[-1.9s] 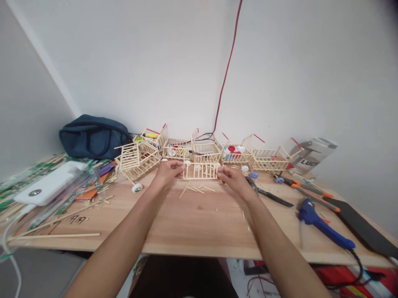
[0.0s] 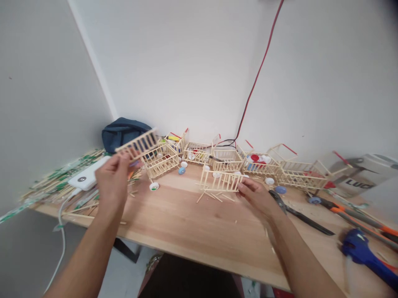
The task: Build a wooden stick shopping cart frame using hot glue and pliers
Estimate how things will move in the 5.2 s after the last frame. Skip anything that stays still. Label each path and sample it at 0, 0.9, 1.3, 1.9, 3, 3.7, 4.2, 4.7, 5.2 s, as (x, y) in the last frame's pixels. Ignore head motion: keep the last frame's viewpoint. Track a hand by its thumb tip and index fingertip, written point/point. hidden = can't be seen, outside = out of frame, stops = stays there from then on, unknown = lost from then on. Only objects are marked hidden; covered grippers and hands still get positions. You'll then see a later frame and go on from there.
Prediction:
short ladder-like wooden stick panel: (221, 181) (218, 184) (215, 183) (215, 184) (214, 182) (227, 175) stops
long ladder-like wooden stick panel: (137, 146) (213, 182) (212, 182) (213, 183) (212, 181) (147, 151) (152, 159) stops
left hand: (135, 155)/(139, 155) (199, 180)/(206, 183) (198, 180)/(205, 180) (197, 180)/(206, 181) (196, 178)/(204, 178) (134, 152)/(139, 152) (134, 151)/(136, 146) unknown
right hand: (238, 184)/(235, 189) (233, 184)/(230, 185) (231, 184)/(230, 180) (231, 185)/(233, 184) (231, 183)/(234, 185) (242, 179)/(243, 182) stops

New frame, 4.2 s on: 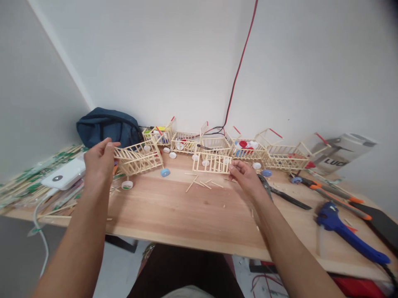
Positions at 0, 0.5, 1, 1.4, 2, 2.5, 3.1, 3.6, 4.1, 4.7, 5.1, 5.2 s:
short ladder-like wooden stick panel: (213, 163) (213, 164) (213, 163) (216, 163) (248, 146) (256, 143) (259, 143) (259, 143) (267, 141) (273, 141) stops
right hand: (228, 166)/(230, 168) (228, 166)/(231, 168) (230, 165)/(232, 168) (232, 165)/(234, 166) (260, 156)/(260, 157) (267, 155)/(268, 156) (268, 155)/(268, 156) (267, 156)/(268, 155) (273, 156)/(275, 157) (280, 156)/(282, 157) stops

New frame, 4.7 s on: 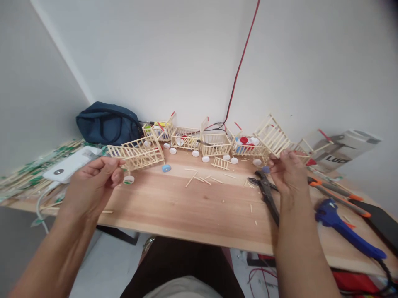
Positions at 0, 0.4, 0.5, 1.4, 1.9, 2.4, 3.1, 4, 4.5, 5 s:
short ladder-like wooden stick panel: (273, 137) (274, 137) (275, 137) (272, 140) (278, 140) (281, 138) (280, 139) (273, 141) (254, 151) (251, 152)
left hand: (121, 161)/(120, 165) (102, 167)/(95, 196) (118, 173)/(109, 193) (156, 176)/(152, 177) (128, 176)/(128, 174) (111, 173)/(108, 186) (167, 175)/(170, 179) (185, 170)/(187, 172) (188, 166)/(187, 165) (185, 168)/(188, 169)
right hand: (280, 151)/(282, 153) (278, 152)/(280, 153) (278, 152)/(280, 152) (273, 154)/(275, 151) (272, 154)/(275, 151) (272, 155)/(276, 153) (272, 154)/(274, 152) (269, 153)/(269, 151) (259, 155)/(256, 151) (257, 157)/(254, 153)

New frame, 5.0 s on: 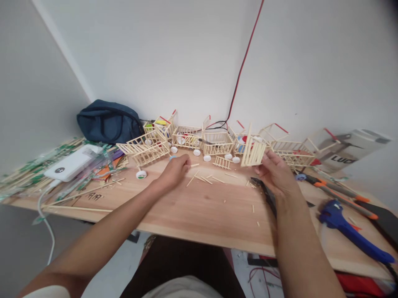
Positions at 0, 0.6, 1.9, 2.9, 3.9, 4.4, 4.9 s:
short ladder-like wooden stick panel: (254, 151) (249, 154) (237, 156) (235, 155) (237, 154) (239, 153) (228, 157)
short wooden stick: (194, 166) (192, 169) (195, 162) (197, 172) (188, 173) (191, 171) (189, 156)
left hand: (186, 167)/(190, 169) (190, 166)/(193, 168) (193, 163)/(192, 163) (202, 166)/(197, 164) (185, 169)/(189, 169) (189, 170)/(191, 173) (192, 159)/(188, 158)
right hand: (260, 156)/(257, 152) (257, 156)/(254, 153) (251, 156)/(251, 157) (250, 157)/(251, 157) (251, 156)/(252, 157) (252, 156)/(253, 157) (245, 158)/(246, 159)

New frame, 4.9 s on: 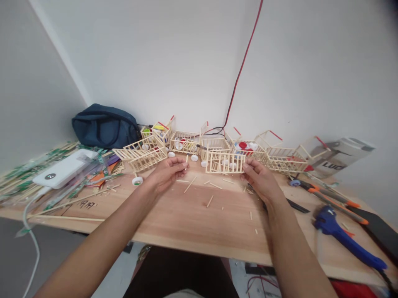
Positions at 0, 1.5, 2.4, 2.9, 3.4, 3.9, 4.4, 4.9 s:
short ladder-like wooden stick panel: (225, 163) (215, 164) stops
short wooden stick: (187, 162) (199, 161) stops
left hand: (190, 166)/(185, 164) (198, 162)/(195, 168) stops
right hand: (242, 164)/(243, 166) (228, 166)/(231, 167) (226, 169)/(228, 170) stops

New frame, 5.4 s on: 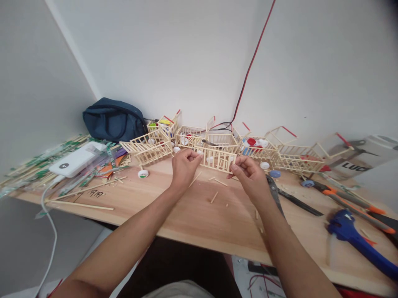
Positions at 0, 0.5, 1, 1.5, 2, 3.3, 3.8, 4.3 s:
short wooden stick: (204, 156) (204, 156) (192, 151) (192, 151) (193, 153) (193, 156) (195, 157) (223, 186)
left hand: (201, 156)/(200, 162) (201, 155)/(199, 161) (192, 151)/(193, 154) (192, 153)/(193, 155) (195, 155)/(194, 158) (197, 159)/(193, 158) (199, 161)/(196, 160) (225, 191)/(224, 192)
right hand: (231, 164)/(234, 166) (232, 164)/(235, 166) (233, 165)/(236, 166) (233, 169)/(234, 170) (233, 168)/(234, 169) (253, 164)/(248, 164) (280, 183)/(273, 183) (226, 183)/(231, 191)

